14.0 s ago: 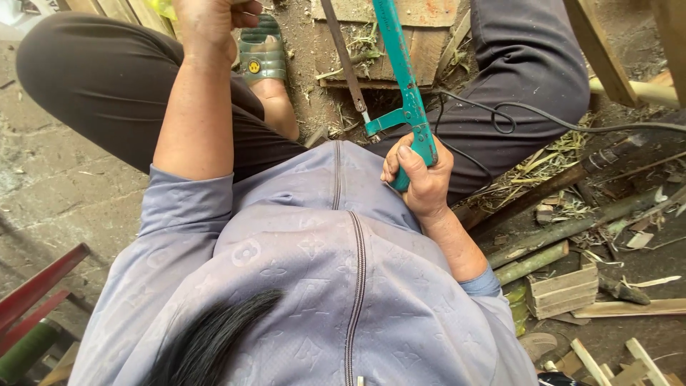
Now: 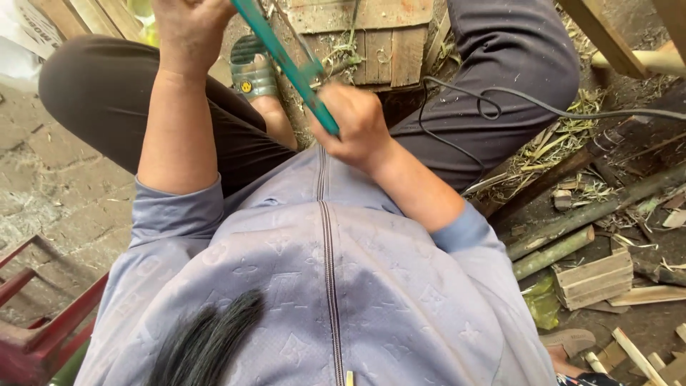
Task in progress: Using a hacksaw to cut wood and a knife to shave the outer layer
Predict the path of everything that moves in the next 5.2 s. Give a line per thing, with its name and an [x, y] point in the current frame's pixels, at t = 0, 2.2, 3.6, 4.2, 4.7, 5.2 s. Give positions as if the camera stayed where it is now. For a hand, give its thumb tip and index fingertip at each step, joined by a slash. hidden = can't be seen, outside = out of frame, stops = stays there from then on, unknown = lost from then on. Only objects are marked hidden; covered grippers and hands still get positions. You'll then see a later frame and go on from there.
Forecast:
teal hacksaw: [281, 56] [373, 55] outside outside outside outside
long dark curved knife: hidden hidden outside outside outside [635, 59]
right hand: [313, 112]/[323, 111] [360, 106]/[364, 109] outside outside outside [613, 47]/[650, 22]

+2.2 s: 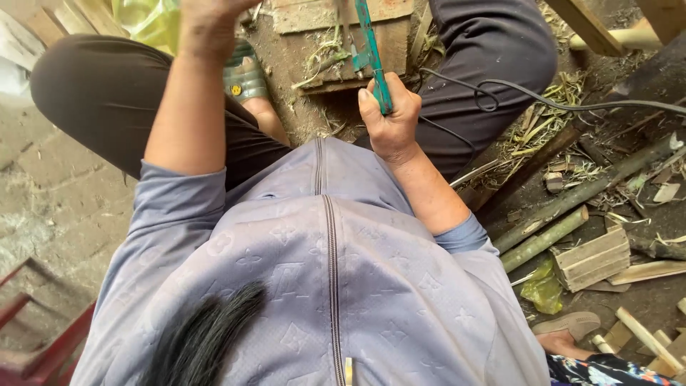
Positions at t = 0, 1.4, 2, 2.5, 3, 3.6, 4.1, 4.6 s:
teal hacksaw: [370, 45] outside outside outside stops
long dark curved knife: hidden outside outside outside [618, 22] [281, 9] [280, 7] outside
right hand: [361, 95]/[365, 99] outside outside outside [597, 16]/outside [330, 59]/[324, 26] [335, 64]/[329, 36] [336, 50]/[328, 26]

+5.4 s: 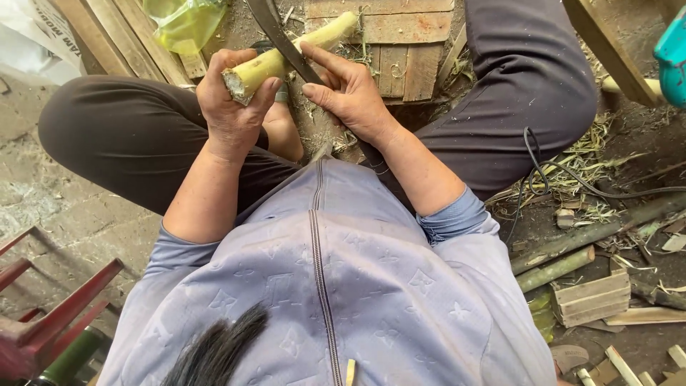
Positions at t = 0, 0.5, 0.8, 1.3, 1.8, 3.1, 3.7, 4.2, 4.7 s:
short yellow-green wooden stick: [289, 56] [288, 59] [295, 58] [294, 56] [298, 49] [271, 42] [288, 52] [278, 49] [283, 77]
long dark curved knife: [303, 68] [314, 63] [386, 90] [315, 68] [315, 62] [389, 78] [301, 76] [311, 57] [309, 66]
left hand: [278, 81]/[251, 57] [278, 78]/[253, 60] [274, 78]/[251, 59] [281, 77]/[257, 57] [285, 76]/[260, 56] [258, 59]/[237, 53] [286, 68]/[263, 49] [280, 68]/[259, 50] [251, 40]/[291, 58]
right hand: [306, 92]/[303, 47] [315, 74]/[313, 33] [364, 39]/[362, 16] [314, 78]/[306, 38] [317, 79]/[312, 33] [370, 25]/outside [298, 88]/[313, 22] [308, 77]/[312, 24] [314, 83]/[305, 43]

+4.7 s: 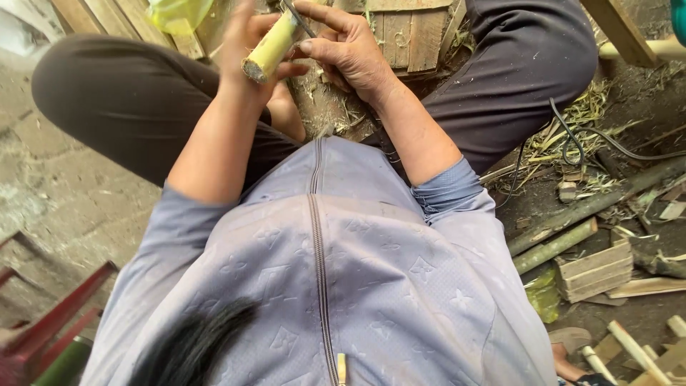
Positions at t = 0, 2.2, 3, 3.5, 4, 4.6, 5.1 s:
short yellow-green wooden stick: [275, 43] [200, 2] outside outside outside outside outside
long dark curved knife: [303, 26] [325, 5] [308, 12] outside [313, 15] [320, 9] outside
left hand: outside/[284, 24] outside unknown
right hand: [309, 48]/[299, 5] [334, 30]/[333, 8] [336, 53]/[327, 46] [336, 50]/[330, 16] [338, 58]/[338, 27] [341, 53]/[340, 32] [345, 44]/[342, 14]

